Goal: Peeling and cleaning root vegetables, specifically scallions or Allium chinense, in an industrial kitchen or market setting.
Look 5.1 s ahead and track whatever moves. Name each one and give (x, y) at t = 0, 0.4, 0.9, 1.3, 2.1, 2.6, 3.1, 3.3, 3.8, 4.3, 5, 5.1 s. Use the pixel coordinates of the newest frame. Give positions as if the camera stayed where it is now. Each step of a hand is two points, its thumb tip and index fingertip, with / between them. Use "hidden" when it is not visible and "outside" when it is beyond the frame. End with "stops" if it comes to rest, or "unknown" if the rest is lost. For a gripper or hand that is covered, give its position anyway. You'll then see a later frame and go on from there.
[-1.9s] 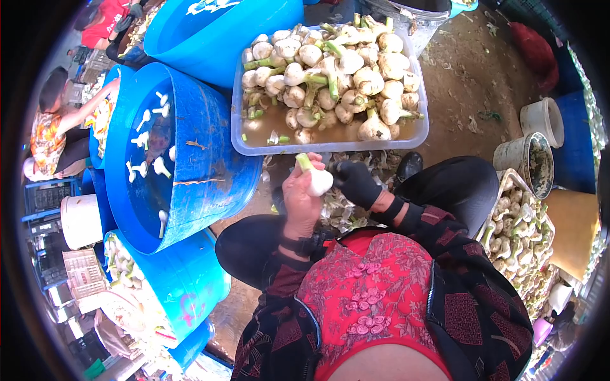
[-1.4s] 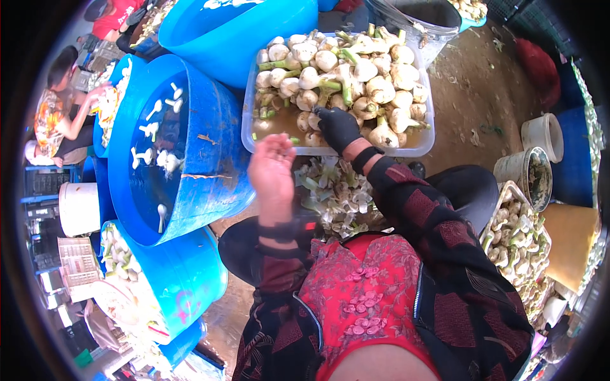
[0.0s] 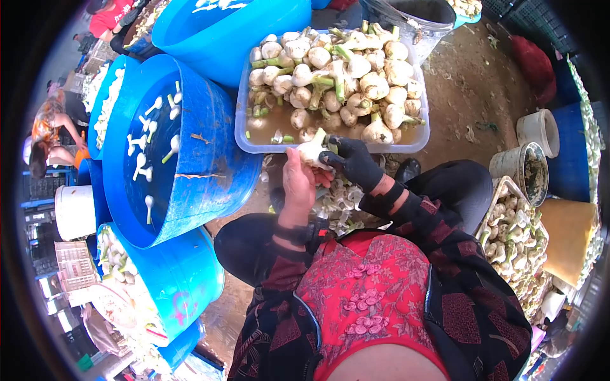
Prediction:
garlic bulb with green stem: (312, 152) (324, 155) (325, 157) (347, 155) (331, 155) (340, 151) (328, 150) (332, 153) (342, 151) (321, 146) (330, 153) (331, 154)
left hand: (303, 151)/(318, 145) (330, 165)/(314, 147) (331, 172)/(310, 156) (326, 175)/(320, 152) (330, 174)/(324, 152) (337, 176)/(326, 155) (335, 174)/(325, 152) (338, 174)/(322, 152) (320, 170)/(315, 157) (304, 169)/(305, 145) (329, 173)/(306, 153) (329, 174)/(308, 153)
right hand: (323, 158)/(320, 147) (334, 157)/(329, 149) (324, 167)/(318, 152) (337, 145)/(338, 140) (327, 167)/(326, 152) (336, 154)/(335, 145) (331, 151)/(329, 148) (328, 158)/(325, 153) (335, 165)/(328, 156) (341, 163)/(334, 153) (335, 163)/(334, 157) (335, 161)/(335, 155)

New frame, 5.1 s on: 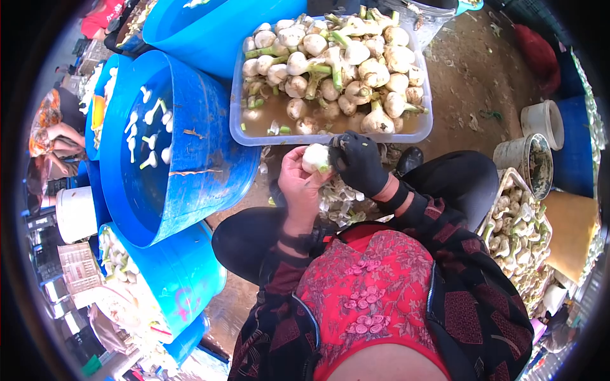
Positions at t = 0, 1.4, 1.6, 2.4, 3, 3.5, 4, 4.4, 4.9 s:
garlic bulb with green stem: (316, 159) (144, 219) stops
garlic bulb with green stem: (296, 109) (297, 107) (277, 103) (319, 149) (316, 160) (311, 158) (316, 161) (303, 158) (320, 165)
left hand: (327, 166)/(305, 145) (303, 107)/(291, 104) (281, 100)/(282, 99) (335, 158)/(315, 135) (301, 148)/(309, 143) (311, 154)/(319, 148) (326, 163)/(313, 148) (315, 168)/(297, 142) (325, 174)/(318, 149)
right hand: (334, 153)/(334, 146) (324, 174)/(325, 168) (328, 150)/(331, 146) (325, 132)/(324, 138) (330, 153)/(323, 143) (329, 153)/(327, 141) (334, 139)/(332, 132) (332, 160)/(332, 143) (333, 149)/(334, 144)

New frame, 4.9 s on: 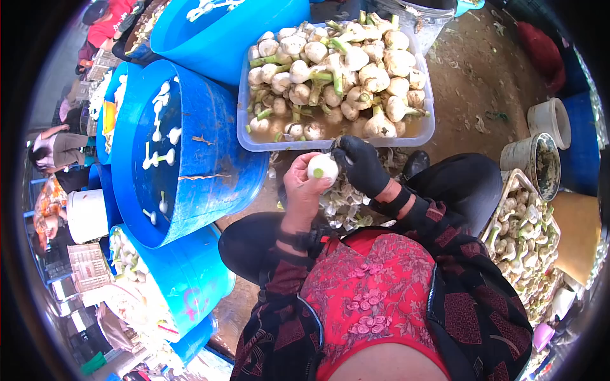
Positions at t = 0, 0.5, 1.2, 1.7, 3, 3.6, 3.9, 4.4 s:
garlic bulb with green stem: (322, 169) (300, 170) hidden hidden hidden hidden hidden hidden
garlic bulb with green stem: (315, 130) (315, 130) (315, 130) (298, 123) (316, 151) (315, 155) (318, 159) (327, 165)
left hand: (327, 177)/(320, 154) (288, 159)/(295, 154) (286, 95)/(286, 88) (314, 123)/(309, 119) (302, 143)/(321, 142) (321, 153)/(321, 149) (327, 167)/(320, 149) (336, 172)/(325, 155)
right hand: (335, 153)/(336, 148) (341, 162)/(334, 159) (333, 189)/(330, 182) (335, 176)/(332, 171) (331, 155)/(329, 141) (335, 151)/(334, 144) (334, 165)/(332, 147) (338, 152)/(338, 148)

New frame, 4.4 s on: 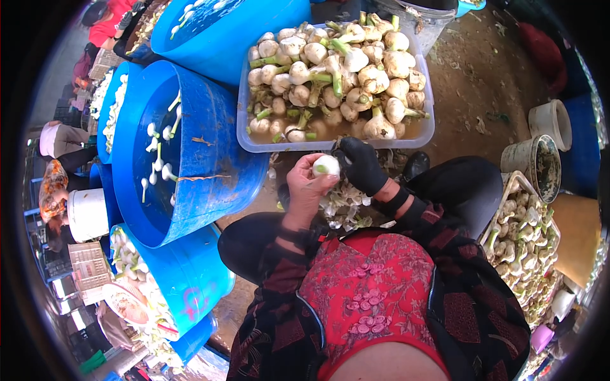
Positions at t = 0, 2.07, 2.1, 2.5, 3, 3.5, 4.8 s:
garlic bulb with green stem: (326, 168) (312, 186) (312, 187) (310, 185) (310, 185) (303, 194) hidden
left hand: (335, 175)/(324, 157) (292, 159)/(306, 177) (293, 160)/(306, 177) (289, 158)/(303, 175) (291, 159)/(303, 174) (289, 166)/(301, 179) (300, 162)/(285, 135)
right hand: (336, 154)/(336, 151) (329, 188)/(327, 173) (330, 188)/(327, 173) (330, 189)/(330, 176) (330, 205)/(329, 200) (318, 195)/(316, 183) (294, 134)/(292, 128)

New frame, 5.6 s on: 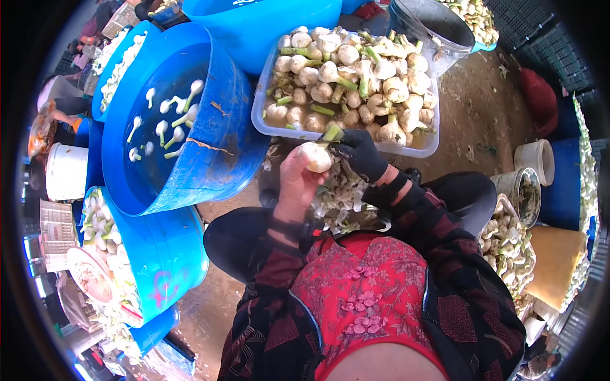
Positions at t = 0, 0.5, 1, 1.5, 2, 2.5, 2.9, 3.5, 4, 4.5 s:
garlic bulb with green stem: (315, 156) (321, 154) (317, 160) (317, 157) (328, 169) (322, 162) (321, 166) (326, 164) (324, 165) (328, 160)
left hand: (301, 151)/(313, 145) (300, 146)/(324, 143) (327, 165)/(316, 149) (317, 168)/(311, 142) (333, 176)/(325, 152) (315, 169)/(319, 149) (308, 165)/(328, 160) (333, 175)/(323, 149) (333, 174)/(324, 151) (329, 170)/(328, 152)
right hand: (328, 148)/(327, 142) (331, 151)/(336, 141) (329, 145)/(332, 142) (340, 168)/(334, 148) (338, 151)/(338, 148) (346, 161)/(341, 146) (345, 172)/(339, 161) (347, 154)/(352, 151) (346, 164)/(347, 152) (356, 139)/(354, 138)

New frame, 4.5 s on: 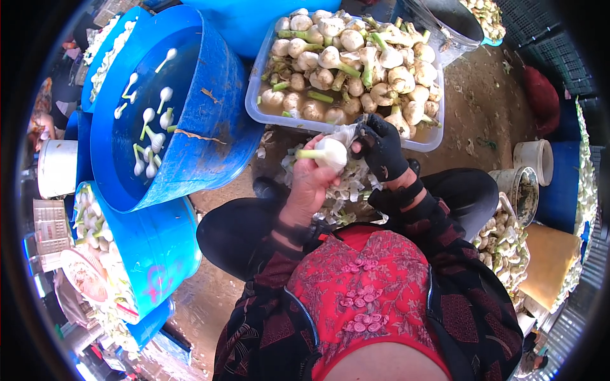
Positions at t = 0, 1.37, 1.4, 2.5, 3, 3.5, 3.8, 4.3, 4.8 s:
garlic bulb with green stem: (329, 154) outside outside hidden hidden hidden hidden hidden hidden
garlic bulb with green stem: hidden hidden hidden (331, 112) (338, 132) (332, 141) (330, 150) (337, 153) (328, 141)
left hand: (329, 163)/(328, 143) (250, 3)/(276, 4) outside/(277, 3) (312, 93)/(335, 93) (348, 138)/(337, 120) (324, 131)/(331, 124) (319, 129)/(343, 137) (337, 142)/(340, 144) (335, 132)/(333, 131)
right hand: (358, 130)/(356, 129) (331, 190)/(325, 183) (330, 188)/(325, 181) (358, 105)/(352, 102) (346, 117)/(344, 117) (343, 134)/(339, 128) (343, 146)/(339, 135) (344, 141)/(341, 143) (352, 132)/(352, 127)

